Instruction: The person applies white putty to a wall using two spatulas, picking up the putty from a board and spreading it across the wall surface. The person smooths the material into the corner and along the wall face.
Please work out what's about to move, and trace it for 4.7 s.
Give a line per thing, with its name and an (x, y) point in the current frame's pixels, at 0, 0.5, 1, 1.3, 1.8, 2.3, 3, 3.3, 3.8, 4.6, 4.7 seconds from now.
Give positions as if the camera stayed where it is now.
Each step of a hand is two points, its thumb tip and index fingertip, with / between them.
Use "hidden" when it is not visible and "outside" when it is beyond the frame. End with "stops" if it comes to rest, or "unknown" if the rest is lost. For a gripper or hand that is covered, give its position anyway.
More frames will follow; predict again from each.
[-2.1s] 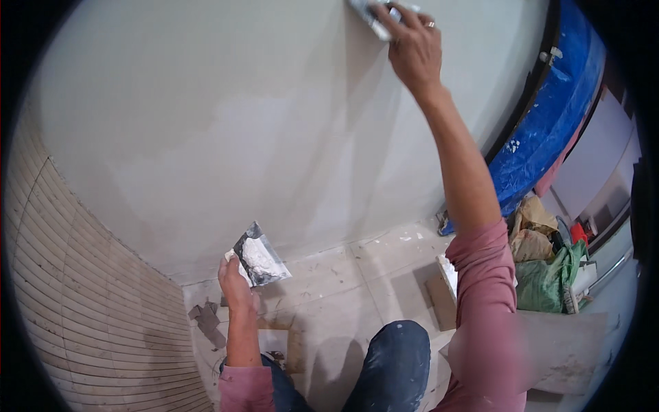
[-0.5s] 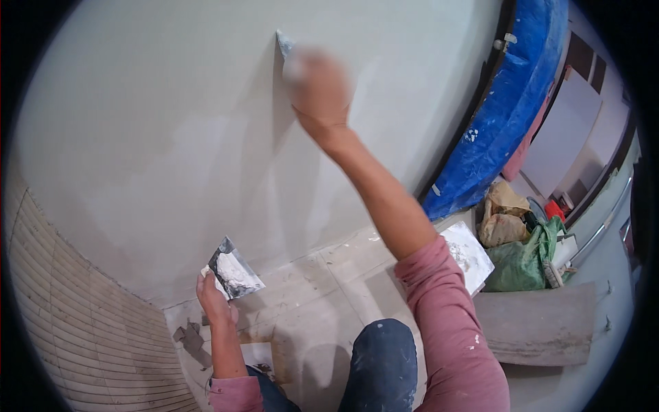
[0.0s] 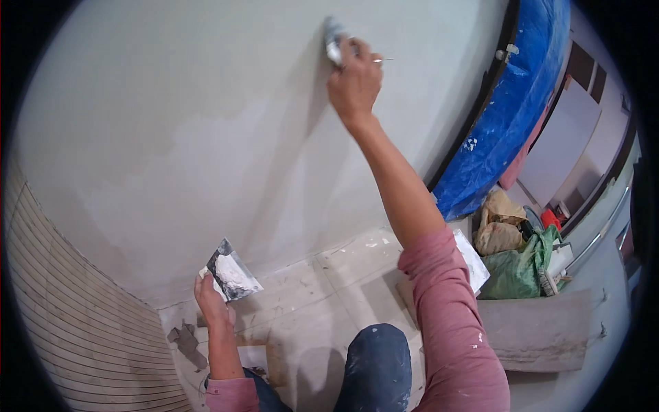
wide metal putty spatula: (231, 274) (232, 272) (233, 272) (235, 271) (236, 270) (236, 272) (236, 271) (239, 269) (238, 272) (241, 269) (243, 269)
wide metal putty spatula: (336, 41) (404, 29) (335, 44) (399, 67) (410, 103) (255, 102) (364, 126) (411, 81) (253, 96) (403, 104) (405, 100)
right hand: (349, 60)/(349, 36) (398, 20)/(394, 29) (338, 52)/(336, 33) (397, 82)/(402, 73) (406, 103)/(404, 104) (280, 121)/(272, 92) (369, 123)/(369, 105) (407, 70)/(399, 81) (284, 108)/(265, 81) (401, 101)/(395, 107) (404, 95)/(395, 102)

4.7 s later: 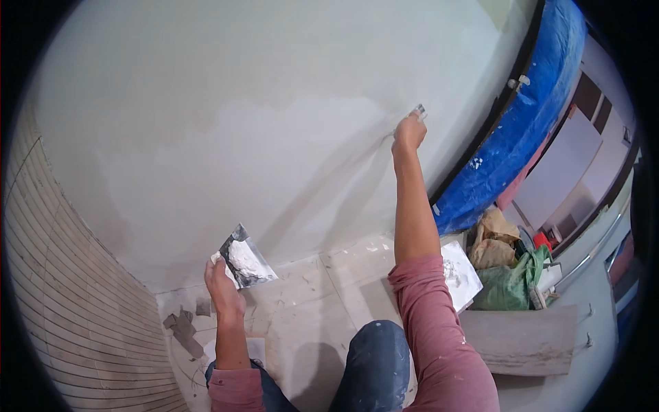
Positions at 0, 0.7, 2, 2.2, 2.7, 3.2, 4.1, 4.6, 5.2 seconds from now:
wide metal putty spatula: (417, 113) (340, 105) (269, 119) (255, 142) (272, 167) (383, 100) (249, 168) (391, 121) (208, 148)
right hand: (417, 108)/(407, 114) (346, 115)/(345, 91) (268, 143)/(272, 109) (267, 152)/(252, 125) (288, 176)/(272, 156) (376, 105)/(380, 101) (263, 176)/(240, 162) (384, 118)/(383, 116) (230, 154)/(208, 131)

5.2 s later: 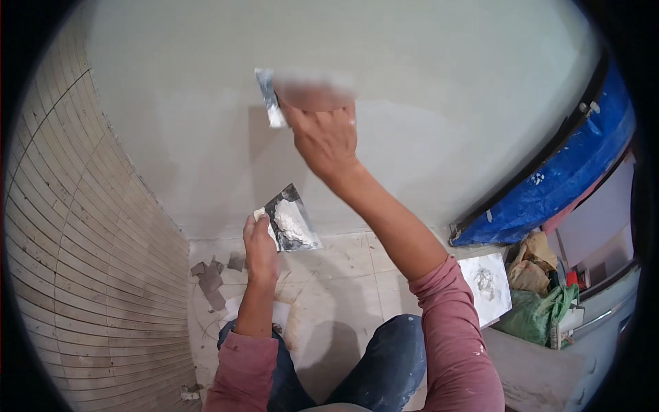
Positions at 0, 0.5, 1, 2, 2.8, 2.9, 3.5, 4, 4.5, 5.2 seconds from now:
wide metal putty spatula: (289, 220) (289, 218) (288, 220) (357, 234) (402, 262) (399, 259) (359, 263) (333, 273) (328, 248) (327, 246)
wide metal putty spatula: (280, 95) (368, 102) (283, 132) (378, 263) (430, 271) (425, 278) (377, 248) (347, 291) (386, 266) (371, 255)
left hand: (262, 214)/(260, 210) (266, 211)/(263, 204) (263, 213)/(261, 208) (338, 235)/(356, 231) (394, 245)/(403, 241) (387, 237)/(395, 235) (357, 232)/(358, 239) (338, 259)/(332, 263) (324, 234)/(330, 235) (309, 249)/(316, 243)
right hand: (303, 106)/(283, 77) (371, 121)/(375, 87) (294, 145)/(277, 119) (381, 281)/(375, 270) (439, 258)/(429, 251) (435, 266)/(429, 261) (397, 250)/(386, 242) (352, 285)/(347, 281) (397, 262)/(380, 256) (381, 269)/(379, 249)

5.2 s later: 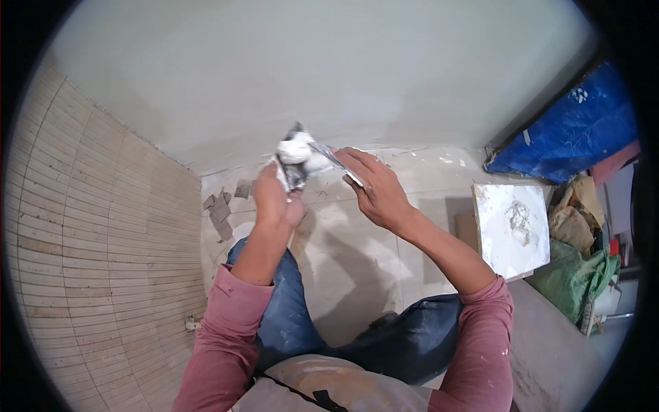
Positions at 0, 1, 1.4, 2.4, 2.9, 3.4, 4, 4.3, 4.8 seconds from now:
wide metal putty spatula: (293, 157) (347, 181) (336, 168) (325, 168) (328, 186) (329, 187) (281, 155) (300, 169) (230, 201)
wide metal putty spatula: (332, 160) (387, 145) (397, 146) (390, 136) (364, 176) (358, 178) (440, 135) (397, 132) (376, 142)
left hand: (271, 162)/(280, 154) (316, 161)/(330, 155) (307, 151)/(319, 145) (296, 147)/(308, 144) (305, 157)/(316, 154) (304, 160)/(312, 156) (254, 147)/(264, 137) (261, 168)/(265, 159) (198, 176)/(208, 175)
right hand: (352, 179)/(337, 151) (397, 130)/(382, 127) (415, 133)/(399, 133) (403, 134)/(390, 129) (384, 206)/(362, 190) (373, 210)/(356, 197) (469, 125)/(439, 118) (417, 120)/(397, 119) (394, 121)/(373, 125)

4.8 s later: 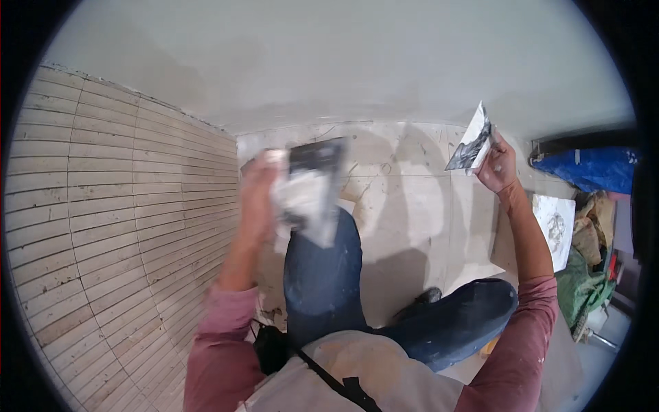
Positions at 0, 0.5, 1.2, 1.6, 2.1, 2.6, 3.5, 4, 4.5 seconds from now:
wide metal putty spatula: (309, 191) (164, 220) (113, 282) (104, 280) (104, 284) (168, 303) (238, 299) (241, 295) (235, 299)
wide metal putty spatula: (473, 142) (560, 143) (474, 160) (439, 142) (434, 134) (432, 132) (438, 134) (448, 131) (450, 141)
left hand: (266, 160)/(273, 153) (133, 202)/(144, 189) (101, 281)/(95, 241) (84, 253)/(94, 237) (85, 256)/(93, 243) (146, 272)/(155, 262) (226, 285)/(233, 286) (230, 282)/(235, 282) (226, 287)/(231, 282)
right hand: (494, 126)/(474, 123) (587, 136)/(575, 122) (485, 164)/(477, 155) (449, 142)/(442, 141) (440, 134)/(436, 133) (437, 128)/(435, 125) (444, 129)/(441, 125) (454, 125)/(451, 122) (457, 136)/(455, 134)

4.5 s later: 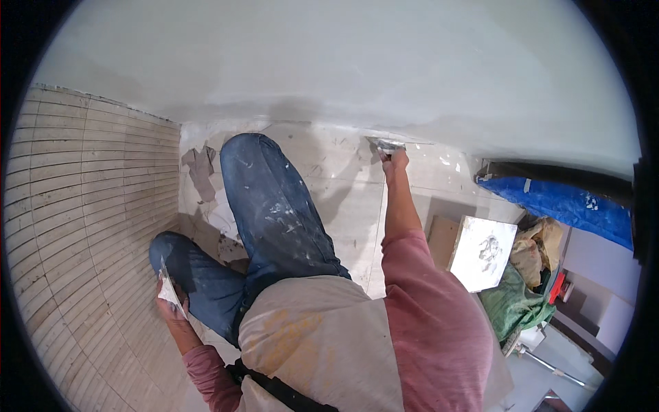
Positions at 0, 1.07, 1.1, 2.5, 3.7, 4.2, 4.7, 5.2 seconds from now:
wide metal putty spatula: (169, 289) (169, 291) (169, 291) (182, 277) (163, 262) (174, 261) (124, 269) (109, 306)
wide metal putty spatula: (387, 146) (416, 125) (416, 128) (457, 117) (189, 227) (158, 281) (228, 208) (378, 144)
left hand: (160, 277)/(164, 273) (159, 275)/(164, 275) (158, 276)/(163, 277) (168, 264)/(174, 257) (155, 275)/(140, 265) (145, 261)/(149, 242) (98, 284)/(102, 263) (83, 297)/(83, 279)
right hand: (396, 143)/(394, 140) (424, 122)/(419, 119) (423, 127)/(419, 123) (464, 111)/(457, 103) (226, 215)/(182, 244) (188, 278)/(168, 302) (247, 212)/(228, 202) (388, 145)/(381, 138)

